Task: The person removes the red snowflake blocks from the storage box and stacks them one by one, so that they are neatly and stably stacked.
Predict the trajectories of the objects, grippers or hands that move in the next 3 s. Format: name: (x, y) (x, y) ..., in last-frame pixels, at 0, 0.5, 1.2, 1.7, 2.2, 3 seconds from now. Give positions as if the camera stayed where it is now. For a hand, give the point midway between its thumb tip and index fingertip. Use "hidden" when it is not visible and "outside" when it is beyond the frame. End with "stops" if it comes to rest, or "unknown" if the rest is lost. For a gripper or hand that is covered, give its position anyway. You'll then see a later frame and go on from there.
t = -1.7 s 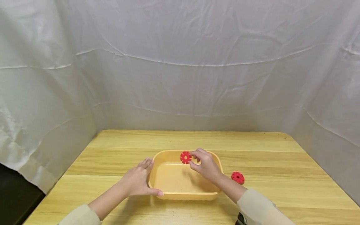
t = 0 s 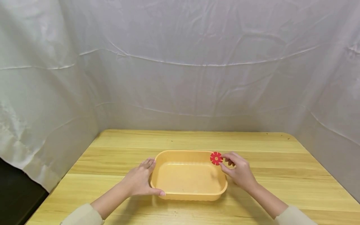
red snowflake block: (217, 158) (227, 162) (237, 167) (239, 174) (240, 177) hidden
right hand: (222, 161) (232, 165) (243, 170) (245, 176) (246, 180) unknown

